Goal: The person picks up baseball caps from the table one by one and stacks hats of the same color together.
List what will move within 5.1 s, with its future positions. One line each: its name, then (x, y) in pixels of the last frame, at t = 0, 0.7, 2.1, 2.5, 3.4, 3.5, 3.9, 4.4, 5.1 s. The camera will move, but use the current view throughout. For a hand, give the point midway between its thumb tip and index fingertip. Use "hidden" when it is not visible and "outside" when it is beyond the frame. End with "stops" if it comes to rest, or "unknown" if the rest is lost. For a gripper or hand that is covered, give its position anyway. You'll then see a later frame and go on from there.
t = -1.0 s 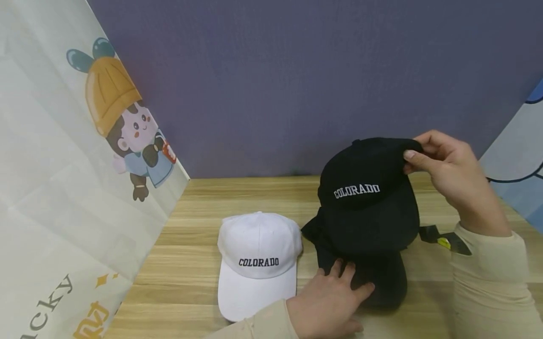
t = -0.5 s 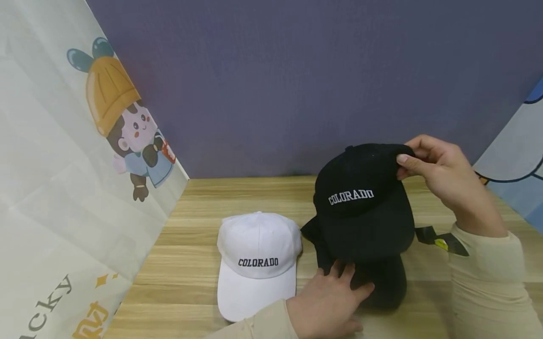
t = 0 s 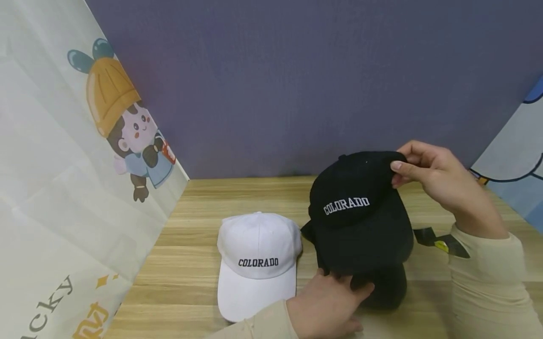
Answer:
black COLORADO baseball cap: (361, 212) (361, 221) (361, 237) (362, 238) (361, 239) (361, 239) (359, 242) (357, 245) (356, 248)
right hand: (396, 165) (395, 178) (408, 207) (404, 208) (398, 210) (399, 210) (399, 213) (396, 215) (396, 210)

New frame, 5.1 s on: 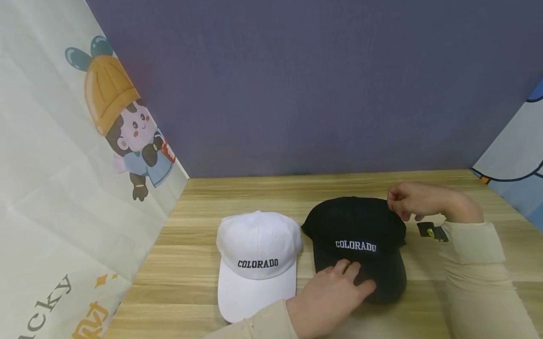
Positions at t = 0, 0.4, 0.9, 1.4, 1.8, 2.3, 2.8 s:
left hand: (366, 296) (367, 296) (367, 297) (368, 296) (368, 297) (372, 302) (348, 253)
right hand: (397, 210) (388, 207) (378, 216) (375, 218) stops

